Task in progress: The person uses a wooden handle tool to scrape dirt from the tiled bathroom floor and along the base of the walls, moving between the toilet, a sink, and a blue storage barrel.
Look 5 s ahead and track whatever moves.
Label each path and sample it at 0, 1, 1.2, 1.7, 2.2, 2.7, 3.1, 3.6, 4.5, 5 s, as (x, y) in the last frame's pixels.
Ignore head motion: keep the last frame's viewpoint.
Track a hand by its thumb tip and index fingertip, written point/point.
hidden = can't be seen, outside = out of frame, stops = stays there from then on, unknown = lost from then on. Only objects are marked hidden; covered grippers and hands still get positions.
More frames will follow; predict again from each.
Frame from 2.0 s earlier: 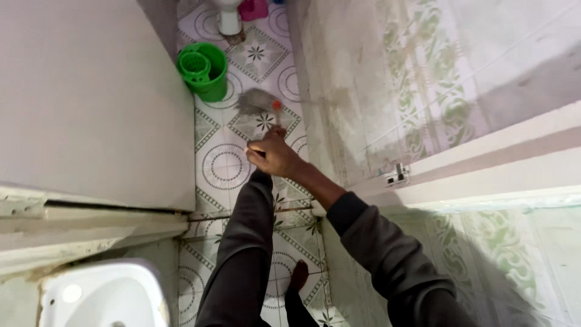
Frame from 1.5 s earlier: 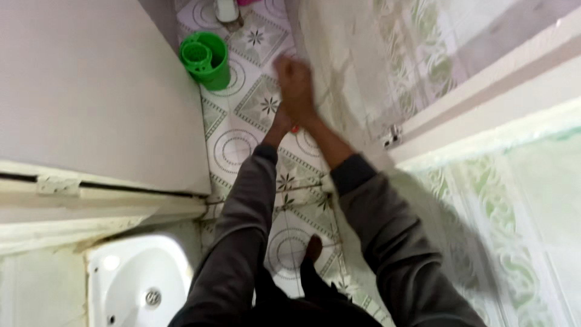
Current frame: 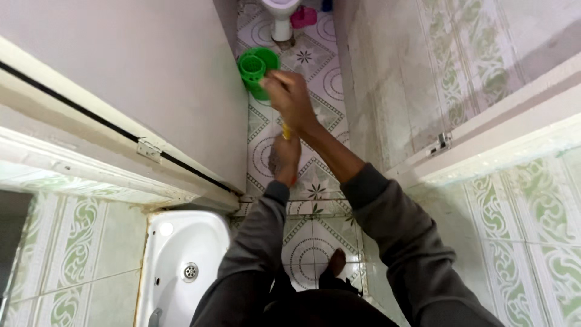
yellow-handled string mop: (286, 145) (330, 120) (346, 125) (350, 157) (297, 171) (257, 173) (274, 176) (290, 140) (259, 166) (248, 169)
left hand: (297, 135)/(294, 145) (337, 120)/(345, 116) (361, 131)/(357, 119) (363, 152)/(357, 155) (320, 161)/(309, 165) (278, 160)/(271, 165) (297, 156)/(292, 163) (307, 127)/(304, 124) (275, 153)/(272, 159) (263, 156)/(262, 163)
right hand: (265, 82)/(276, 98) (332, 113)/(333, 116) (353, 86)/(358, 98) (353, 84)/(358, 99) (323, 106)/(329, 130) (241, 109)/(255, 125) (225, 112)/(251, 131) (259, 109)/(275, 124) (236, 107)/(248, 125) (209, 122)/(229, 139)

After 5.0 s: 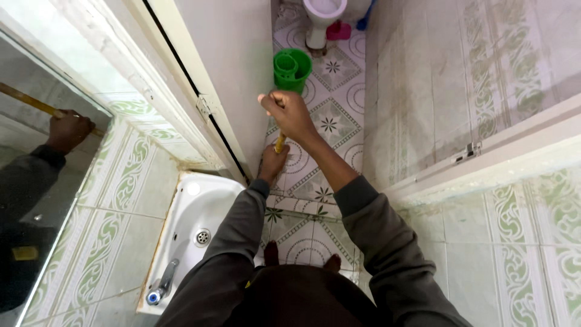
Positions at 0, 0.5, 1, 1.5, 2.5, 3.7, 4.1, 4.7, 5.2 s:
yellow-handled string mop: (277, 153) (280, 154) (275, 152) (279, 153) (324, 153) (287, 144) (284, 148) (305, 109) (288, 117)
left hand: (287, 147)/(284, 154) (289, 148)/(287, 153) (285, 147)/(284, 154) (289, 146)/(286, 154) (332, 147)/(325, 146) (298, 142)/(296, 135) (293, 143)/(292, 149) (319, 95)/(313, 99) (296, 119)/(295, 107)
right hand: (261, 96)/(274, 115) (274, 94)/(277, 114) (254, 104)/(258, 103) (268, 88)/(264, 91) (323, 108)/(337, 123) (282, 102)/(293, 119) (273, 90)/(284, 109) (312, 7)/(319, 37) (263, 104)/(275, 117)

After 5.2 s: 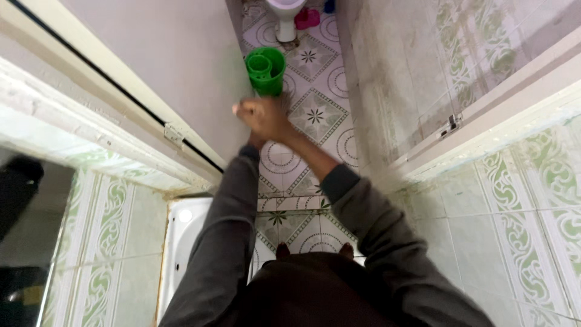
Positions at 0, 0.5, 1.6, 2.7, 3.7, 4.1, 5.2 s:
yellow-handled string mop: (267, 116) (280, 140) (310, 133) (357, 147) (366, 99) (361, 130) (285, 150)
left hand: (277, 116)/(274, 104) (292, 134)/(285, 140) (320, 116)/(319, 123) (368, 145)/(363, 130) (382, 98)/(376, 93) (372, 139)/(370, 137) (301, 150)/(295, 151)
right hand: (235, 111)/(251, 122) (277, 85)/(287, 102) (294, 80)/(312, 97) (338, 122)/(354, 130) (387, 72)/(391, 90) (372, 107)/(373, 116) (303, 120)/(305, 133)

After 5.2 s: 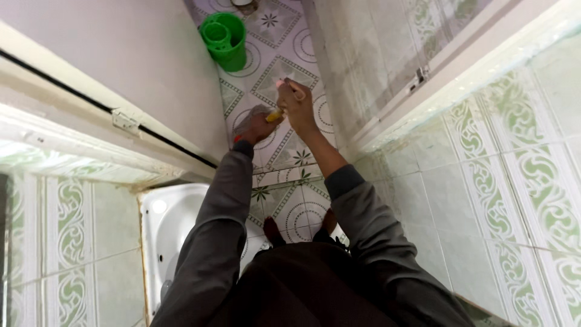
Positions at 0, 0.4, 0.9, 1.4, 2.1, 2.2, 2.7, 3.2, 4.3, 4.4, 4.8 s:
yellow-handled string mop: (266, 121) (243, 129) (257, 124) (295, 38) outside outside outside outside outside outside outside
left hand: (283, 119)/(276, 121) (259, 116)/(252, 126) (271, 108)/(271, 120) (307, 31)/(300, 43) (318, 4)/outside outside outside outside outside outside outside
right hand: (281, 84)/(285, 98) (226, 79)/(240, 94) (205, 83)/(231, 92) outside outside outside outside outside outside outside outside

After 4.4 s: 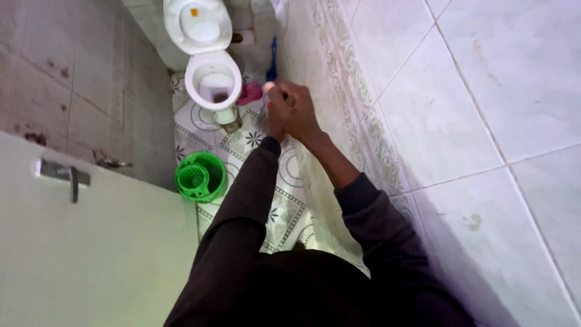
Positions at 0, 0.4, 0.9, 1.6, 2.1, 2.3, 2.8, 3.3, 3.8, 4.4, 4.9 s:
yellow-handled string mop: (276, 109) (280, 128) (267, 141) (200, 167) (226, 162) (246, 158) (267, 153) (252, 161) (256, 173) (239, 180) (249, 186)
left hand: (293, 101)/(287, 95) (304, 131)/(300, 126) (289, 148)/(284, 149) (226, 165)/(226, 166) (252, 154)/(250, 156) (273, 149)/(271, 150) (287, 140)/(285, 143) (276, 148)/(266, 135) (275, 165)/(268, 167) (259, 167)/(256, 171) (273, 166)/(268, 171)
right hand: (269, 86)/(281, 102) (288, 106)/(291, 119) (287, 124)/(286, 138) (204, 145)/(208, 158) (203, 141)/(220, 148) (229, 140)/(248, 146) (254, 123)/(265, 133) (218, 152)/(222, 146) (245, 136)/(248, 137) (211, 151)/(214, 146) (209, 157)/(212, 164)

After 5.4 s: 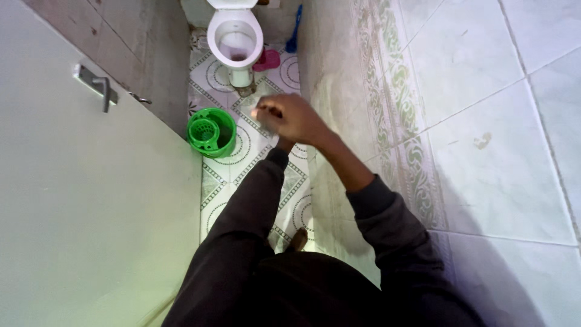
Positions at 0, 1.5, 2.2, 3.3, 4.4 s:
yellow-handled string mop: (281, 129) (315, 141) (243, 171) (258, 164) (209, 192)
left hand: (295, 111)/(297, 103) (328, 136)/(318, 141) (263, 163)/(260, 164) (275, 160)/(275, 152) (231, 189)/(224, 183)
right hand: (258, 118)/(258, 115) (326, 91)/(329, 90) (209, 138)/(208, 135) (225, 170)/(241, 174) (193, 185)/(202, 195)

